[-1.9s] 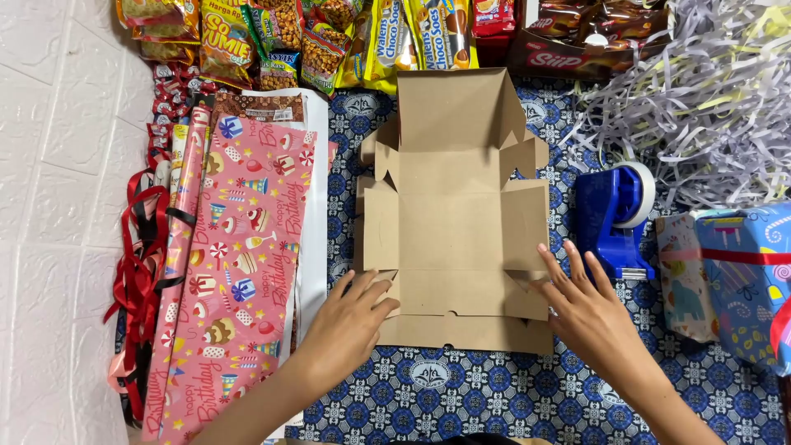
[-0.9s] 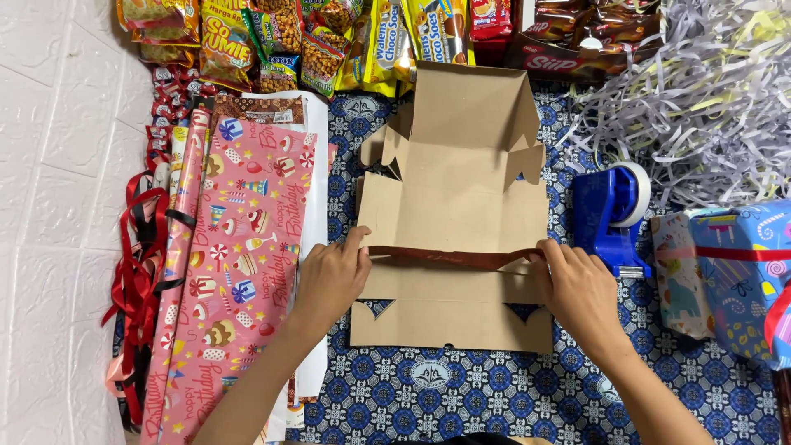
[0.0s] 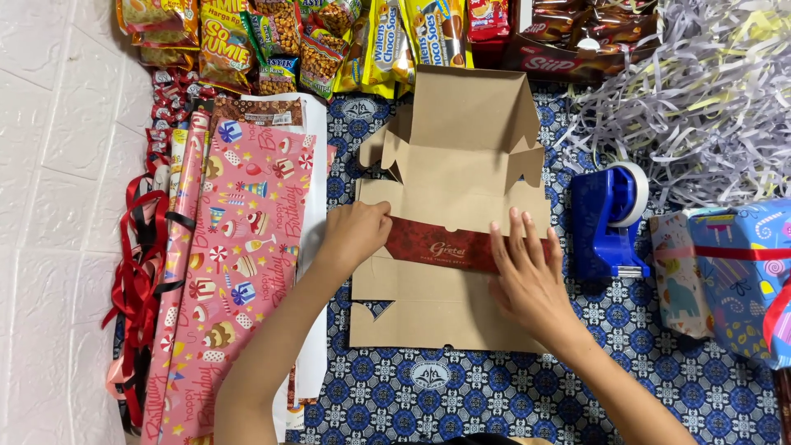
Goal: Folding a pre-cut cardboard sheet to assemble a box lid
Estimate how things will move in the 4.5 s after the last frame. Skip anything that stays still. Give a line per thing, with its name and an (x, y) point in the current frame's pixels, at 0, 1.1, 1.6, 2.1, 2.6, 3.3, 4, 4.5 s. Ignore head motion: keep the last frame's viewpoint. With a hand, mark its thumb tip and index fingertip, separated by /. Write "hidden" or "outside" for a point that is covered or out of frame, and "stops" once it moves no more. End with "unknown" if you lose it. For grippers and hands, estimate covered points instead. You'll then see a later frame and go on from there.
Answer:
pre-cut cardboard box sheet with red print: (455, 198) (447, 224) (447, 221) (448, 226) (449, 225) (440, 234) (458, 228) (451, 224)
left hand: (382, 218)/(386, 221) (412, 220)/(400, 188) (406, 207)/(399, 184) (424, 243)/(435, 217) (421, 317)/(442, 282) (422, 311)/(427, 284) (436, 235)/(413, 225) (425, 204)/(413, 196)
right hand: (495, 281)/(493, 225) (462, 258)/(451, 222) (462, 223)/(492, 182) (494, 255)/(487, 222) (477, 316)/(472, 269) (487, 312)/(479, 280) (523, 243)/(531, 236) (511, 228)/(494, 192)

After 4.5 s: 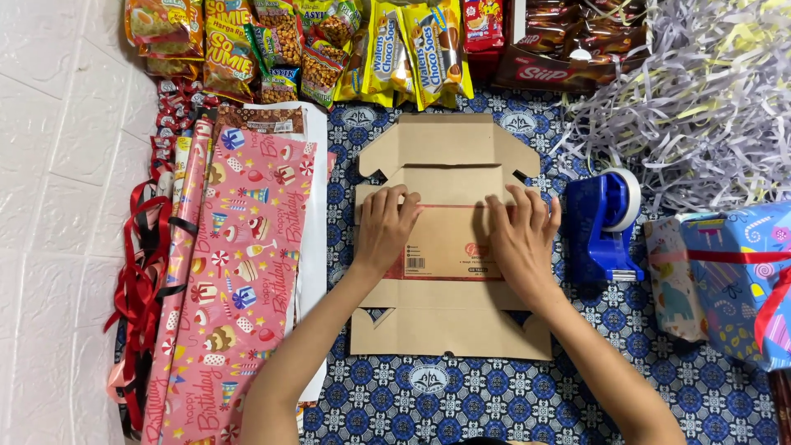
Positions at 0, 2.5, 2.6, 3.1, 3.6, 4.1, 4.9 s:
right hand: (509, 233)/(492, 198) (528, 45)/(510, 45) (520, 47)/(500, 48) (259, 415)/outside outside (454, 241)/(449, 209) (463, 236)/(480, 200)

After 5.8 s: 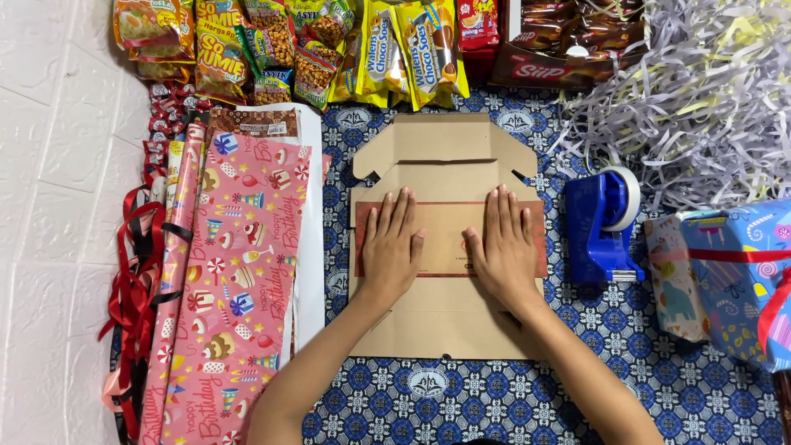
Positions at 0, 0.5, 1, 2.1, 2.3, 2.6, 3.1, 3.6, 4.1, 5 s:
right hand: (468, 231)/(492, 193) (461, 229)/(488, 190) (448, 245)/(447, 206) (476, 233)/(460, 197) (471, 235)/(459, 193) (459, 222)/(457, 180) (429, 218)/(430, 186) (465, 205)/(461, 179) (456, 209)/(452, 180) (462, 209)/(456, 177)

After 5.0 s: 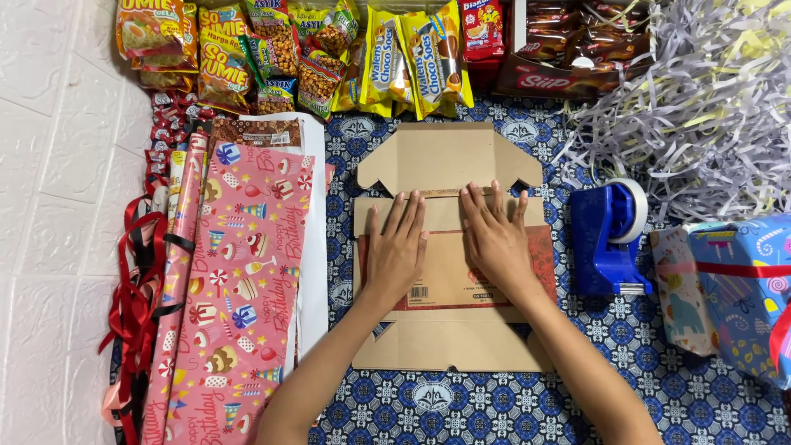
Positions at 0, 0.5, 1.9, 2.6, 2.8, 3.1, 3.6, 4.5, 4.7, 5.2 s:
left hand: (425, 233)/(425, 201) (425, 233)/(427, 202) (441, 260)/(445, 244) (461, 331)/(467, 280) (445, 313)/(463, 273) (454, 324)/(458, 312) (443, 342)/(461, 328) (484, 313)/(482, 270) (491, 328)/(486, 278) (483, 327)/(484, 281)
right hand: (468, 221)/(461, 188) (468, 219)/(464, 190) (458, 197)/(454, 191) (515, 136)/(508, 108) (528, 181)/(523, 160) (562, 245)/(550, 224) (582, 287)/(573, 261) (481, 305)/(482, 270) (500, 308)/(487, 271) (482, 277)/(488, 238)

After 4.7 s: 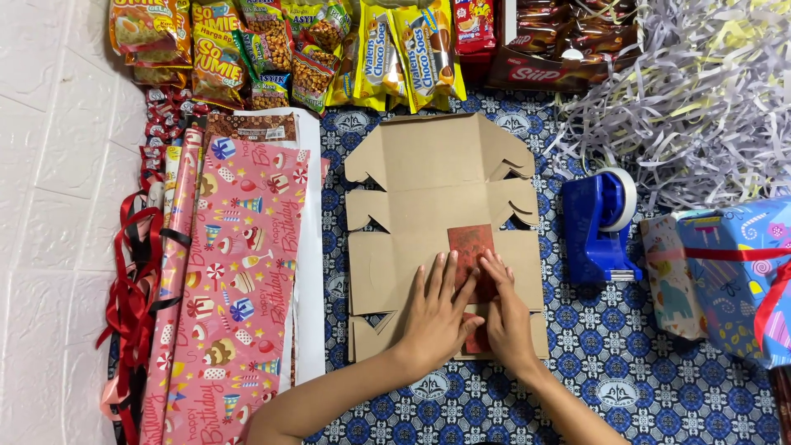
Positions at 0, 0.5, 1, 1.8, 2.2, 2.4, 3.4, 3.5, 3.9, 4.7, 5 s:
left hand: (485, 316)/(480, 268) (478, 317)/(478, 270) (475, 314)/(469, 266) (477, 318)/(471, 266) (386, 259)/(364, 242) (362, 254)/(346, 266) (409, 303)/(420, 280) (409, 296)/(421, 275) (429, 265)/(400, 224) (433, 331)/(404, 287) (363, 319)/(366, 294)
right hand: (494, 297)/(481, 261) (476, 267)/(482, 229) (471, 335)/(487, 286) (498, 361)/(494, 338) (469, 341)/(471, 297) (464, 344)/(466, 300) (446, 324)/(440, 284) (438, 318)/(436, 276) (418, 314)/(423, 270) stops

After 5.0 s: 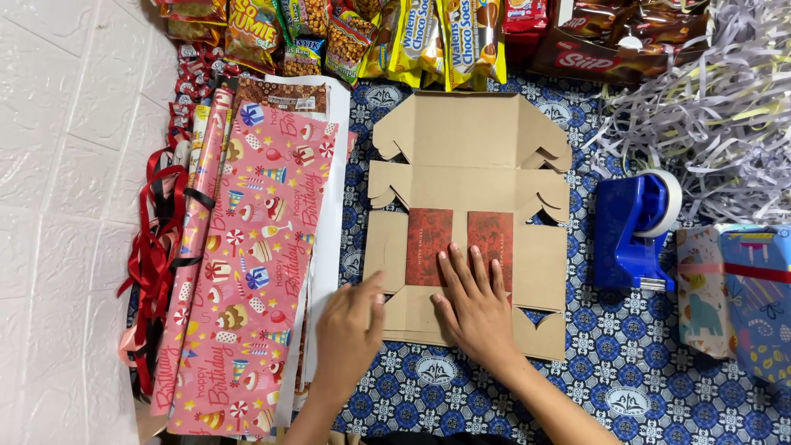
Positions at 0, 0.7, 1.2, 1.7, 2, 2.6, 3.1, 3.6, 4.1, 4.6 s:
pre-cut cardboard box sheet with red print: (462, 214) (461, 215) (461, 214) (461, 215) (462, 214) (470, 212) (463, 227) (463, 238) stops
left hand: (379, 298)/(383, 273) (382, 337)/(368, 299) (428, 348)/(433, 325) (435, 338)/(415, 293) (430, 373)/(414, 321) (438, 334)/(419, 285) (396, 314)/(401, 288) (379, 237)/(365, 212) (434, 245)/(430, 212) (457, 236)/(447, 203)
right hand: (434, 298)/(442, 254) (434, 298)/(440, 254) (441, 296)/(441, 256) (431, 300)/(440, 255) (430, 298)/(441, 254) (433, 297)/(447, 252) (439, 311)/(445, 268) (546, 242)/(571, 209) (540, 245)/(572, 209) (494, 244)/(505, 210)

